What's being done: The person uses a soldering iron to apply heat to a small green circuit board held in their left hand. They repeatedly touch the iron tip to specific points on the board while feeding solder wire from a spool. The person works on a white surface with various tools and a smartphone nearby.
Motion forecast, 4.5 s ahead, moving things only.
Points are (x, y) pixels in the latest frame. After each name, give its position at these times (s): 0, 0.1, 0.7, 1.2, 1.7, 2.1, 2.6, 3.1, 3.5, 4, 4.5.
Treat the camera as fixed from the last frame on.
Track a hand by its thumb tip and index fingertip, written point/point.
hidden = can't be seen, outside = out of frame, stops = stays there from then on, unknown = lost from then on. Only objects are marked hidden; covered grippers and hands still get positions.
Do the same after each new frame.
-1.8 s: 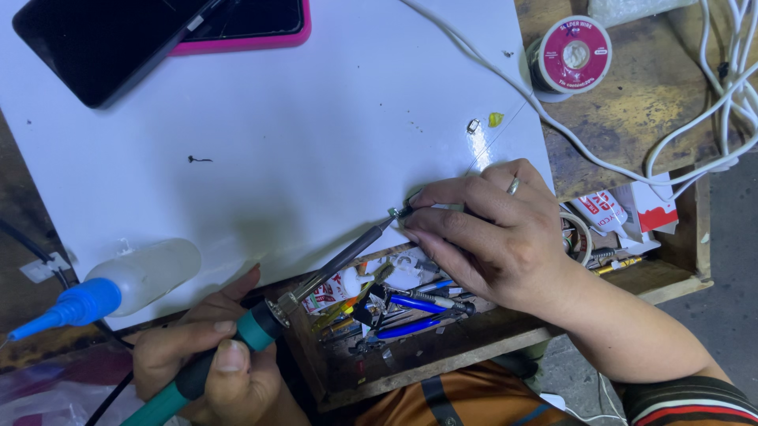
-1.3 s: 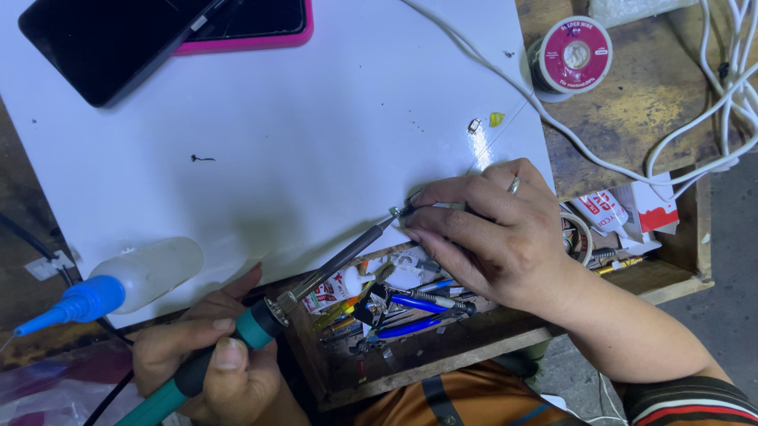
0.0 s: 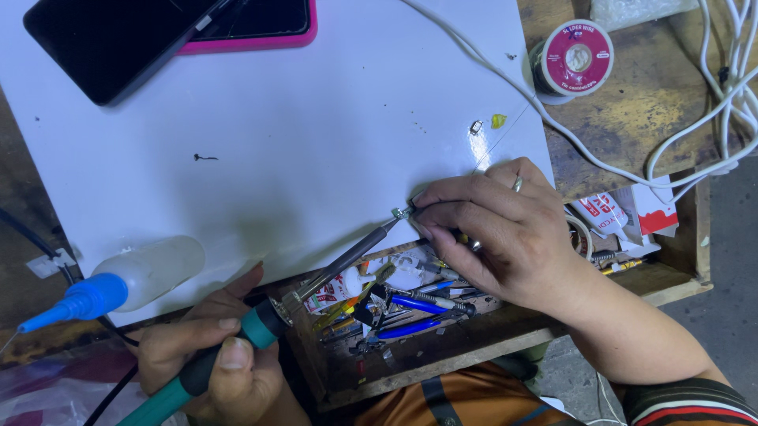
green-handled soldering iron: (281, 310) (280, 310) (277, 309) (276, 307) (271, 303) (272, 311) (280, 316) (276, 380) (275, 385) (274, 363) (273, 392)
left hand: (230, 341)/(215, 319) (229, 340)/(211, 319) (228, 342)/(206, 318) (228, 331)/(213, 315) (227, 326)/(215, 318) (219, 341)/(207, 322) (228, 333)/(216, 325) (216, 370)/(234, 350) (213, 386)/(214, 358) (215, 380)/(211, 360) (211, 387)/(204, 338)

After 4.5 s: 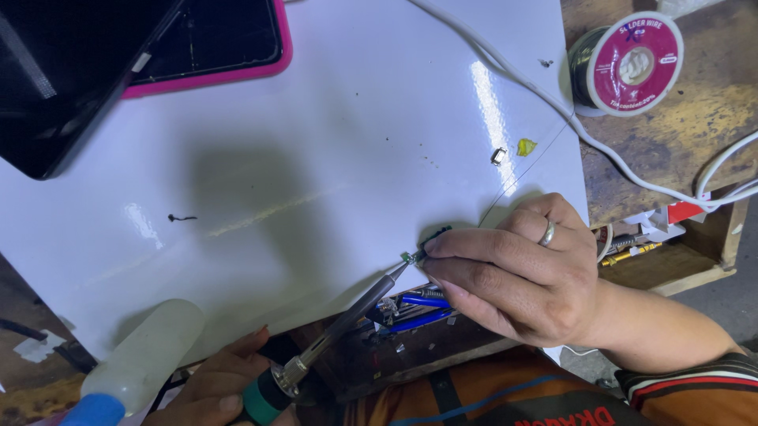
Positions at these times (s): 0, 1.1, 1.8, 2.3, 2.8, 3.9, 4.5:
left hand: (227, 378)/(213, 335) (222, 348)/(209, 357) (216, 362)/(218, 341) (229, 352)/(203, 391) (205, 390)/(223, 384) (218, 361)/(217, 361) (220, 373)/(218, 338)

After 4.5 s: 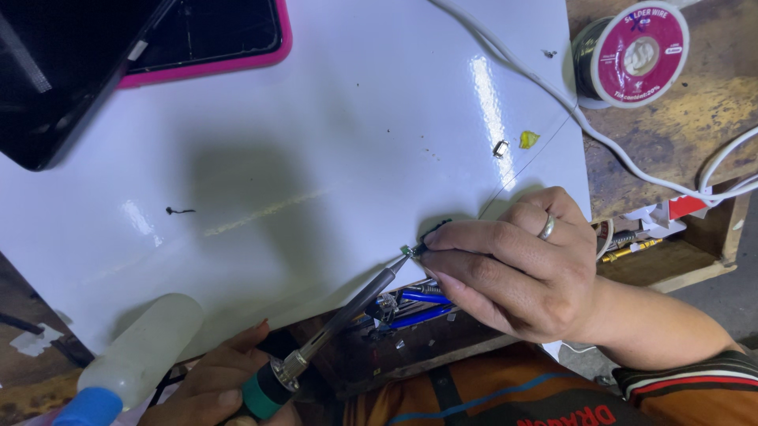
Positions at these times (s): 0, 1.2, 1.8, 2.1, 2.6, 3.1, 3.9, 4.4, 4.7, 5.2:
green-handled soldering iron: (285, 372) (285, 369) (283, 374) (282, 374) (285, 376) (287, 374) (286, 369) (292, 393) (335, 338) (357, 338)
small green circuit board: (420, 243) (420, 242) (421, 244) (421, 241) (423, 244) (421, 243) (421, 241) (444, 306) (450, 303) (461, 298)
left hand: (222, 366)/(219, 331) (227, 345)/(214, 353) (206, 379)/(201, 341) (215, 398)/(216, 388) (217, 399)/(224, 381) (222, 398)/(220, 386) (230, 395)/(223, 384) (317, 376)/(297, 379) (378, 368)/(362, 383) (426, 380)/(392, 398)
right hand: (437, 270)/(435, 259) (436, 269)/(433, 258) (436, 272)/(431, 258) (437, 270)/(432, 256) (442, 271)/(435, 257) (440, 270)/(433, 253) (440, 264)/(437, 254) (462, 340)/(458, 327) (502, 348)/(501, 338) (495, 368)/(500, 369)

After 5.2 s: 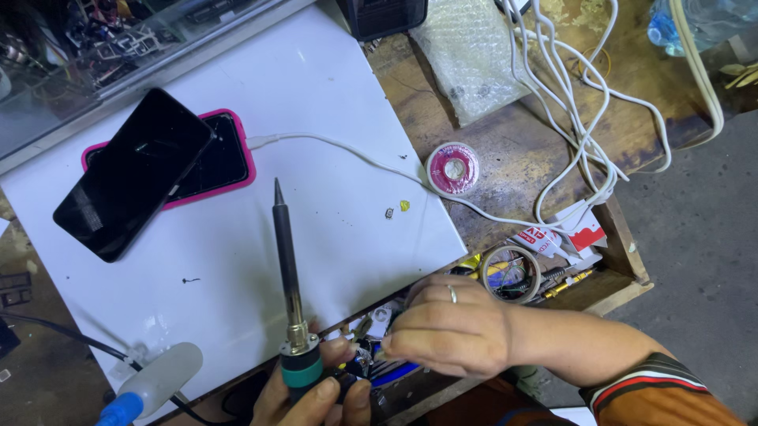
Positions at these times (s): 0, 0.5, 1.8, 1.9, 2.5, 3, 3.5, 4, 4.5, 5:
green-handled soldering iron: (300, 344) (307, 309) (287, 286) (281, 298) (301, 293) (263, 383) (234, 387) (238, 390) (251, 383) (256, 382)
small green circuit board: (370, 303) (376, 297) (364, 280) (364, 280) (348, 273) (345, 268) stops
thin copper desoldering wick: hidden hidden (355, 312) (353, 313) (346, 303) (356, 290) (346, 296) (343, 295) stops
left hand: (364, 381)/(326, 385) (376, 342)/(337, 340) (332, 313)/(317, 306) (337, 330)/(314, 319) (341, 320)/(332, 312) outside/(236, 413) (186, 420)/(190, 408) (192, 419)/(196, 414) (212, 407)/(207, 403) (217, 403)/(210, 398)
right hand: (401, 348)/(391, 337) (388, 321)/(384, 298) (383, 308)/(384, 295) (382, 306)/(383, 295) (374, 300)/(376, 291) (369, 295)/(375, 291) (367, 298)/(378, 296) (365, 292)/(376, 292) stops

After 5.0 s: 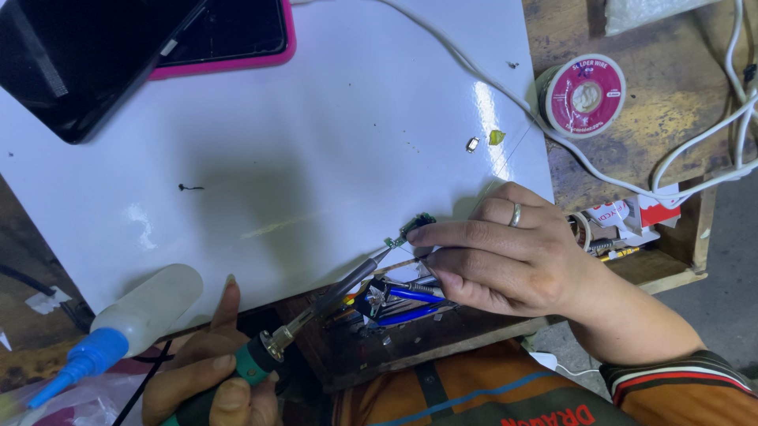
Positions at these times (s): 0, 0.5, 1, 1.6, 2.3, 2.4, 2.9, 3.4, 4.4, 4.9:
small green circuit board: (410, 228) (409, 228) (409, 228) (423, 240) (412, 235) (410, 234) stops
thin copper desoldering wick: (400, 264) (400, 264) (399, 263) (412, 277) (403, 271) (402, 270) stops
left hand: (227, 369)/(217, 358) (229, 371)/(218, 360) (228, 372)/(218, 361) (236, 317)/(224, 306) (226, 375)/(214, 366) stops
right hand: (432, 269)/(444, 268) (435, 269)/(444, 268) (432, 269)/(441, 268) (448, 283)/(452, 275) (435, 273)/(443, 273) (435, 272)/(442, 273) (434, 270)/(445, 272) (434, 268)/(440, 268) stops

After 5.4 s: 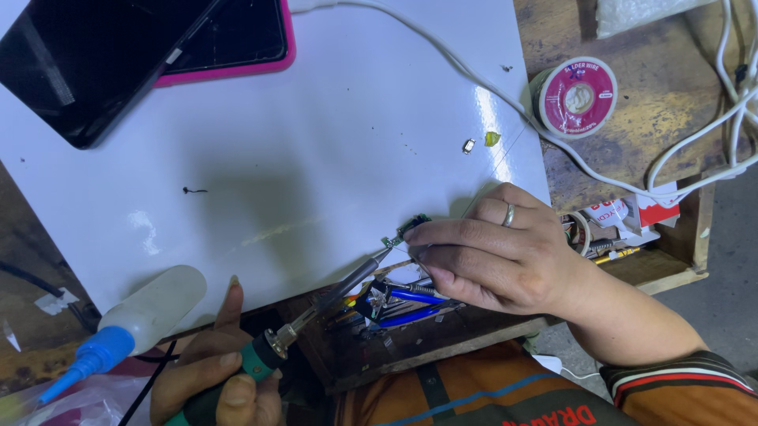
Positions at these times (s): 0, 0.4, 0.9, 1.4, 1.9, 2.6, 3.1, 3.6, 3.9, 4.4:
left hand: (235, 369)/(230, 361) (237, 368)/(231, 362) (226, 374)/(220, 361) (228, 371)/(220, 361) (232, 372)/(224, 362) (225, 376)/(213, 360) (232, 371)/(224, 365) (233, 369)/(224, 359) (233, 370)/(225, 361) (228, 374)/(212, 360)
right hand: (426, 262)/(434, 261) (427, 263)/(432, 260) (424, 263)/(432, 260) (426, 259)/(426, 256) (425, 258)/(424, 256) stops

